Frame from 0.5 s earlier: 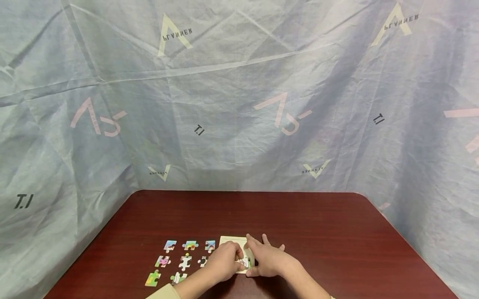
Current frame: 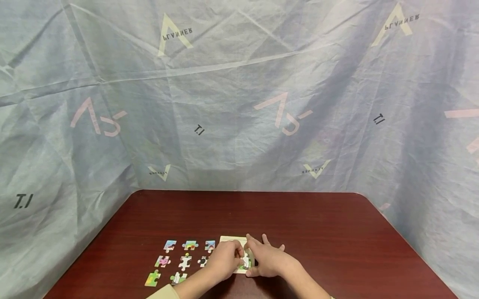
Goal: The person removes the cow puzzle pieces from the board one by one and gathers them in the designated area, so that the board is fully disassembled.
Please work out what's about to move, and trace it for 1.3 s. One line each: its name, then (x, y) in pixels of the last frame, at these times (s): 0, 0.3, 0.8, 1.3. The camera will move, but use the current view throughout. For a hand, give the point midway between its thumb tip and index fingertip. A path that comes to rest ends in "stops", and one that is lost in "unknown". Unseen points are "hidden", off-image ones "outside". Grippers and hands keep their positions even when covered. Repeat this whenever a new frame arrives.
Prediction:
green and white puzzle piece: (245, 262) (242, 261) (227, 262) (211, 264)
left hand: (245, 261) (243, 258) (229, 259) (211, 259)

